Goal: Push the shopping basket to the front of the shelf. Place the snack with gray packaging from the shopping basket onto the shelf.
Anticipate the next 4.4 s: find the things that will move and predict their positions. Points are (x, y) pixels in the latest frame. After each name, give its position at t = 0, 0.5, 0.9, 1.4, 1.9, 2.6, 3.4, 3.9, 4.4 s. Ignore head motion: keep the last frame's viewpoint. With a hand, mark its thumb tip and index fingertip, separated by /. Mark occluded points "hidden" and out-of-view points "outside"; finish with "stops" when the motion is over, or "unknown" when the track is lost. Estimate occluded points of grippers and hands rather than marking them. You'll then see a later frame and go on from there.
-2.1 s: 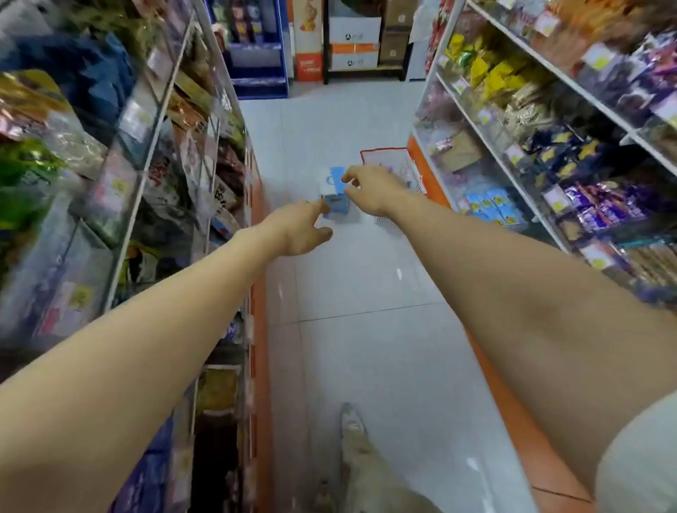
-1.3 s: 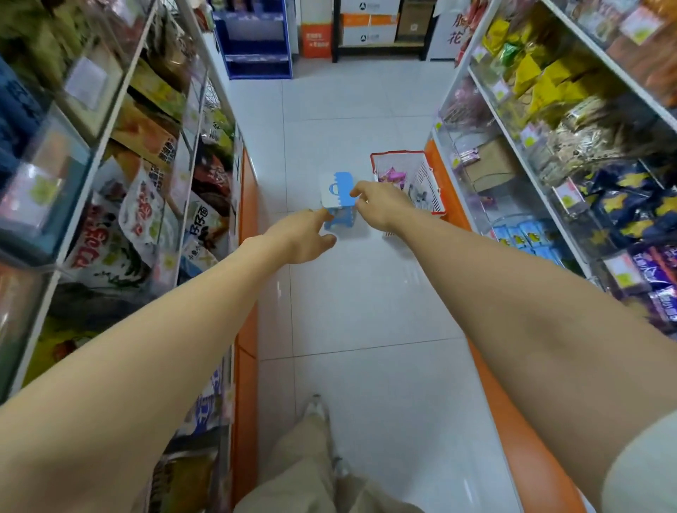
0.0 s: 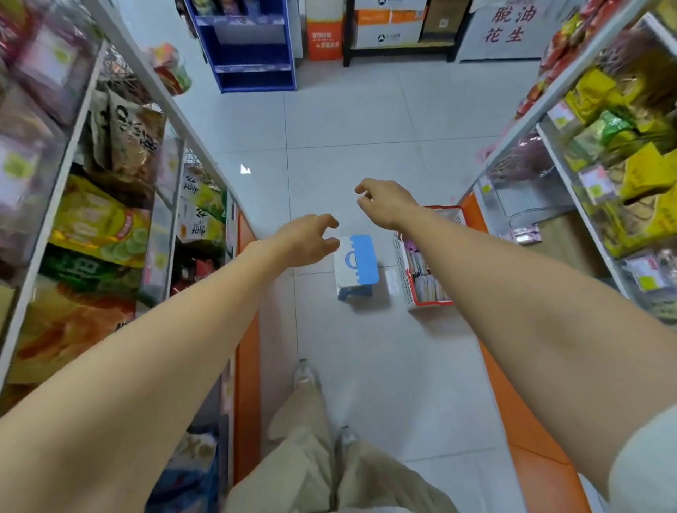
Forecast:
left hand: (336, 239)/(334, 220) (311, 158)/(312, 149) (304, 105)/(305, 99) (311, 55)/(313, 55) (356, 17)/(363, 20) (469, 102)/(476, 106) (480, 170)/(481, 179) (460, 234)/(465, 239) (445, 258)/(460, 260)
right hand: (363, 194)/(359, 188) (336, 130)/(335, 128) (325, 80)/(324, 82) (331, 45)/(331, 49) (376, 15)/(379, 21) (511, 117)/(512, 123) (517, 206)/(516, 212) (486, 261)/(485, 264) (465, 278)/(468, 279)

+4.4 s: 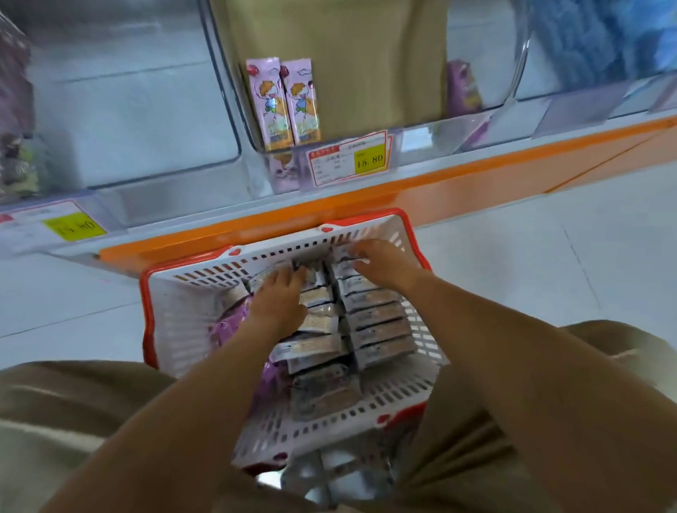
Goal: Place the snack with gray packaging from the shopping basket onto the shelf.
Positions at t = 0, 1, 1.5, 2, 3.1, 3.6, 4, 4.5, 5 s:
gray snack packet: (315, 275) (328, 254) (322, 251) (250, 302) (64, 143) (57, 161) stops
gray snack packet: hidden hidden hidden hidden hidden hidden hidden (274, 315) (278, 290)
left hand: (301, 304)/(300, 266) (305, 268)/(307, 250) (314, 291)/(302, 271) (212, 281)/(211, 291) (64, 261)/outside (58, 266)/outside (61, 288)/outside (211, 323)/(180, 277) (214, 299)/(187, 261)
right hand: (354, 261)/(348, 251) (339, 238)/(330, 233) (321, 246)/(317, 239) (249, 311)/(268, 308) (56, 155)/(64, 123) (73, 151)/(68, 160) (15, 106)/(7, 106) (249, 268)/(256, 278) (310, 290)/(303, 275)

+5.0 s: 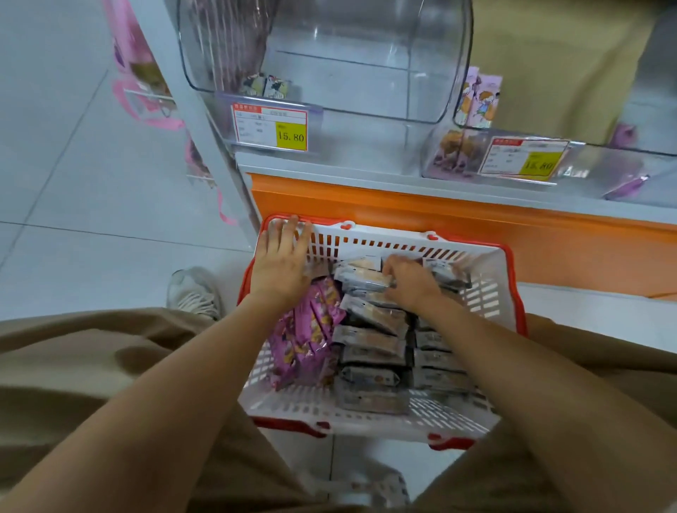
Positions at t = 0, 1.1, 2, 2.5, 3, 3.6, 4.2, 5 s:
gray snack packet: (363, 277) (320, 213) (309, 70) (299, 98) stops
gray snack packet: (372, 313) (372, 313) (372, 313) (372, 313) (372, 313) (372, 313) (365, 307) (347, 259)
left hand: (313, 258)/(305, 218) (333, 251)/(324, 227) (220, 176)/(222, 85) (225, 170)/(221, 85) (225, 180)/(222, 91) (324, 270)/(326, 218) (326, 261)/(314, 213) (347, 285)/(324, 280)
right hand: (390, 289)/(388, 273) (318, 205)/(355, 167) (304, 76)/(309, 47) (315, 95)/(316, 95) (316, 40)/(292, 33) (374, 249)/(368, 257) (364, 310)/(364, 294) (357, 253)/(373, 227)

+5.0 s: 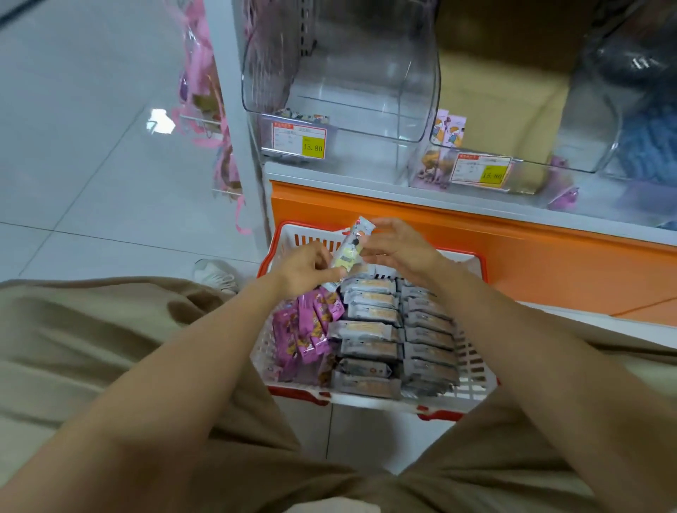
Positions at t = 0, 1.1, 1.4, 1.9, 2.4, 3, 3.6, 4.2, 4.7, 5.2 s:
gray snack packet: (350, 250) (342, 84) (340, 114) (336, 132) (335, 138) stops
gray snack packet: (370, 286) (370, 286) (370, 286) (370, 286) (370, 286) (370, 286) (365, 276) (357, 219) (352, 90) (363, 104)
left hand: (349, 271)/(330, 268) (286, 170)/(289, 115) (283, 178)/(288, 116) (282, 180)/(289, 119) (318, 211)/(327, 180) (333, 263)/(334, 219) (335, 259)/(336, 221) (354, 250)/(353, 248) (320, 166)/(312, 135) (296, 176)/(304, 118)
right hand: (358, 242)/(371, 227) (344, 75)/(350, 53) (337, 120)/(340, 102) (345, 133)/(336, 126) (337, 99)/(322, 93) (390, 278)/(387, 274) (381, 275)/(380, 271) (366, 209)/(384, 200) (357, 82)/(382, 54) (362, 102)/(371, 83)

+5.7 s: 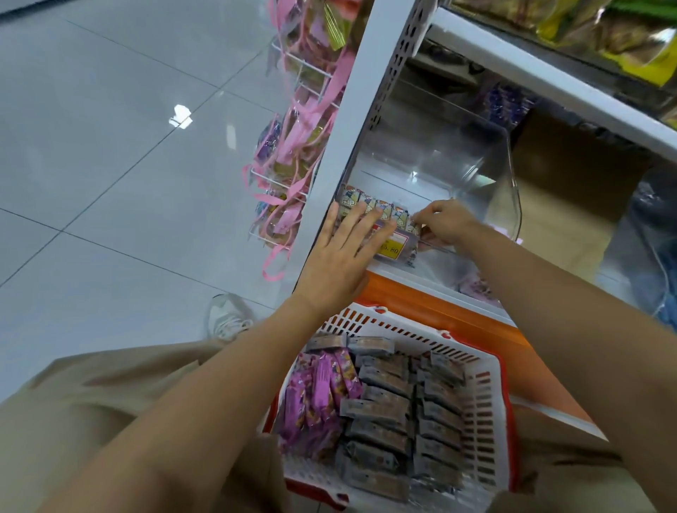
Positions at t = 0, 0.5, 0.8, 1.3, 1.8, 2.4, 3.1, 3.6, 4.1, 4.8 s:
gray snack packet: hidden hidden (386, 381) (386, 381) (386, 379) (420, 329) (474, 225) (439, 229) (428, 246) (427, 249)
left hand: (355, 263)/(388, 216) (357, 270)/(388, 218) (372, 315)/(383, 288) (363, 340)/(376, 295) (359, 336)/(371, 295) (405, 350)/(404, 340) (404, 276)/(412, 230) (357, 266)/(397, 221) (358, 265)/(395, 223) (385, 324)/(402, 298)
right hand: (412, 218)/(415, 224) (434, 195)/(429, 186) (440, 257)/(430, 259) (406, 366)/(404, 360) (401, 385)/(400, 376) (438, 321)/(443, 311) (481, 211)/(506, 197) (438, 217)/(447, 208) (436, 229)/(436, 229) (443, 290)/(440, 298)

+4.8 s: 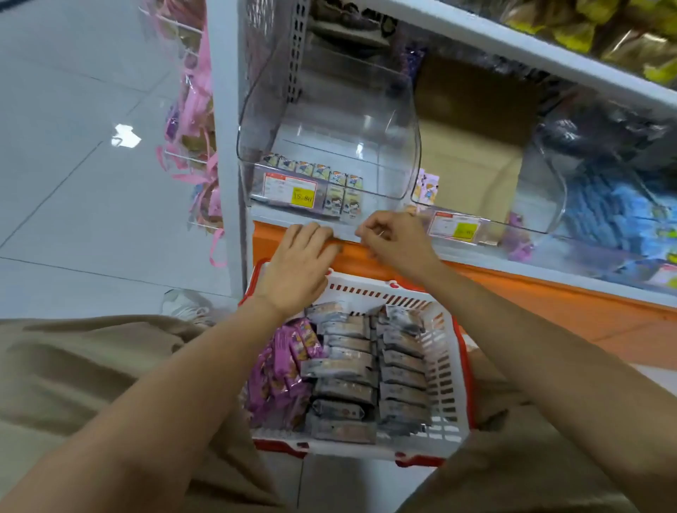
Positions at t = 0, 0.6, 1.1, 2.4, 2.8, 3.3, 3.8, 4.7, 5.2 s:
gray snack packet: (334, 368) (330, 368) (349, 303) (378, 173) (384, 203) (380, 203) (372, 206) stops
left hand: (319, 275)/(330, 247) (317, 303)/(322, 262) (350, 312)/(351, 293) (289, 224)/(310, 172) (288, 221)/(310, 171) (287, 224)/(311, 174) (308, 272)/(318, 234) (297, 297)/(303, 261) (303, 296)/(304, 262)
right hand: (361, 229)/(360, 237) (347, 369)/(345, 355) (365, 294)/(363, 299) (360, 157)/(366, 144) (363, 180)/(371, 181) (364, 170)/(364, 176) (347, 198)/(333, 193) (339, 320)/(340, 300) (340, 307)/(343, 297)

